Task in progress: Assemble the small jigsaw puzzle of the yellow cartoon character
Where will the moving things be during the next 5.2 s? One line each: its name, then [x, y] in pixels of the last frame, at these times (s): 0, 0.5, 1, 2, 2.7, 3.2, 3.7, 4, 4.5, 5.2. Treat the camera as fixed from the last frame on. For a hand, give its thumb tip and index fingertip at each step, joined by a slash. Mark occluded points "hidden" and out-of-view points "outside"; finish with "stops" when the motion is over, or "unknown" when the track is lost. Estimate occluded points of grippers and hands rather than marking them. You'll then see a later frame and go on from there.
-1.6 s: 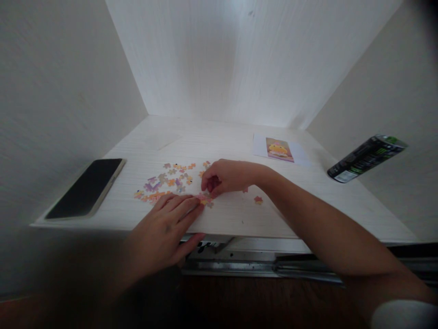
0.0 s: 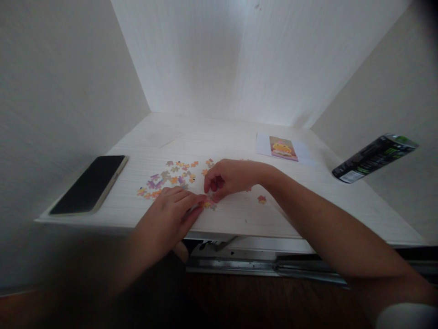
pinkish gray puzzle piece: [209, 195] [208, 196] [204, 199] [203, 197] [203, 199] [201, 199] [214, 193] [222, 189] [212, 191] [199, 195]
left hand: [201, 209]/[207, 203] [195, 209]/[203, 201] [198, 210]/[204, 203] [199, 209]/[206, 203] [199, 207]/[203, 205] [200, 221]/[209, 216] [194, 222]/[206, 209] [194, 225]/[205, 211] [188, 223]/[199, 214] [194, 231]/[205, 215]
right hand: [216, 201]/[209, 195] [214, 203]/[209, 197] [210, 196]/[203, 201] [209, 195]/[203, 200] [211, 195]/[204, 201] [209, 196]/[204, 200] [217, 206]/[219, 199] [228, 200]/[222, 201] [227, 208]/[226, 203] [204, 194]/[201, 195]

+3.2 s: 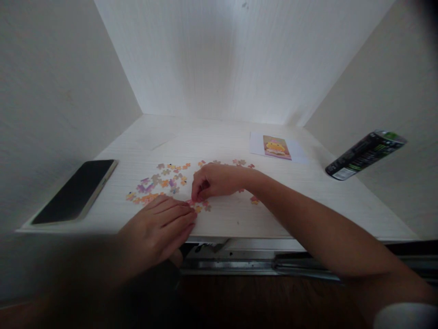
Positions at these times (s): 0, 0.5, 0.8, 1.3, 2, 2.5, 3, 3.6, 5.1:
pinkish gray puzzle piece: [192, 202] [206, 195] [214, 191] [204, 194] [191, 198] stops
left hand: [190, 226]/[199, 220] [185, 227]/[197, 213] [184, 229]/[196, 214] [178, 228]/[189, 218] [184, 235]/[195, 219] [184, 235]/[196, 218] [184, 235]/[196, 217] [184, 236]/[196, 219] [193, 238]/[195, 216]
right hand: [201, 199]/[196, 203] [209, 208]/[211, 202] [219, 202]/[214, 203] [218, 210]/[218, 205] [195, 197]/[193, 198] [195, 196]/[192, 199] [197, 197]/[192, 200] [197, 195]/[191, 200] [195, 204]/[202, 196]

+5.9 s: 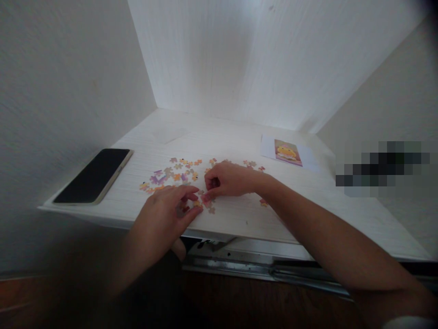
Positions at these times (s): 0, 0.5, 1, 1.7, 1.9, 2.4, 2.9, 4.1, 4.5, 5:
left hand: [200, 207]/[198, 195] [202, 214]/[208, 209] [199, 233]/[208, 209] [207, 240]/[209, 209] [210, 240]/[211, 205] [212, 236]/[214, 202] [214, 243]/[215, 203] [214, 240]/[213, 203] [216, 240]/[213, 202] [198, 221]/[199, 192]
right hand: [205, 200]/[212, 195] [208, 199]/[213, 195] [209, 198]/[213, 195] [207, 190]/[208, 190] [210, 163]/[212, 165] [224, 152]/[222, 153] [218, 177]/[217, 174] [209, 186]/[205, 186] [207, 183]/[204, 181] [216, 146]/[221, 154]

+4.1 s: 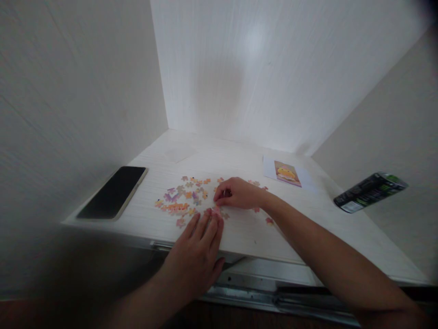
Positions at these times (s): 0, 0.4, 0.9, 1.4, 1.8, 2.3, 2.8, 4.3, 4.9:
left hand: [225, 259]/[224, 220] [227, 259]/[224, 220] [212, 238]/[212, 210] [197, 244]/[202, 240] [195, 241]/[202, 235] [196, 229]/[201, 227] [197, 225]/[203, 222] [196, 223]/[200, 208] [193, 182]/[198, 178]
right hand: [219, 204]/[215, 204] [217, 201]/[214, 199] [227, 167]/[230, 174] [237, 163]/[240, 170] [235, 165]/[239, 170] [237, 167]/[240, 178] [256, 195]/[252, 193] [247, 196]/[244, 193] [252, 171]/[251, 173]

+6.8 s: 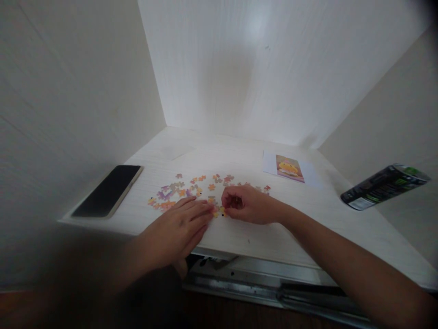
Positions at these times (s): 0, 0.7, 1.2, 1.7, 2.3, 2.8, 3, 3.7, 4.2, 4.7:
yellow puzzle piece with black eye: [222, 212] [219, 215] [215, 220] [206, 221] [207, 217] [209, 215] [209, 215] [207, 218] [205, 221] [202, 216]
left hand: [205, 228]/[217, 219] [205, 228]/[216, 210] [213, 228]/[219, 220] [205, 226]/[210, 225] [206, 224]/[211, 222] [207, 232]/[214, 223] [208, 233]/[214, 222] [207, 226]/[212, 224] [207, 224]/[210, 218] [203, 223]/[209, 215]
right hand: [229, 213]/[227, 211] [224, 212]/[222, 213] [220, 219]/[219, 218] [221, 217]/[213, 210] [220, 214]/[212, 213] [221, 213]/[214, 214] [221, 214]/[213, 214] [219, 218]/[214, 217] stops

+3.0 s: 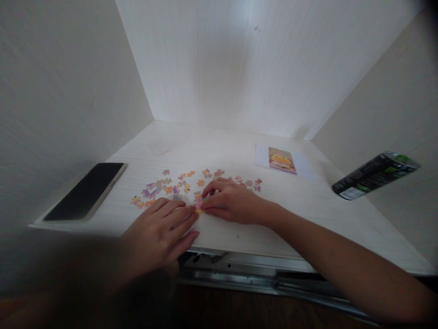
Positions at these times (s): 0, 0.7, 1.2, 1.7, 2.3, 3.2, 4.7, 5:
left hand: [195, 232]/[201, 220] [193, 224]/[199, 222] [193, 222]/[197, 216] [188, 221]/[195, 212] [187, 205]/[182, 193] [196, 221]/[195, 209] [202, 242]/[213, 245] [199, 214]/[200, 208]
right hand: [208, 210]/[201, 211] [206, 215]/[202, 214] [207, 214]/[202, 215] [207, 214]/[202, 215] [206, 213]/[202, 210] [206, 213]/[204, 207] [212, 196]/[209, 195] [209, 201]/[206, 200]

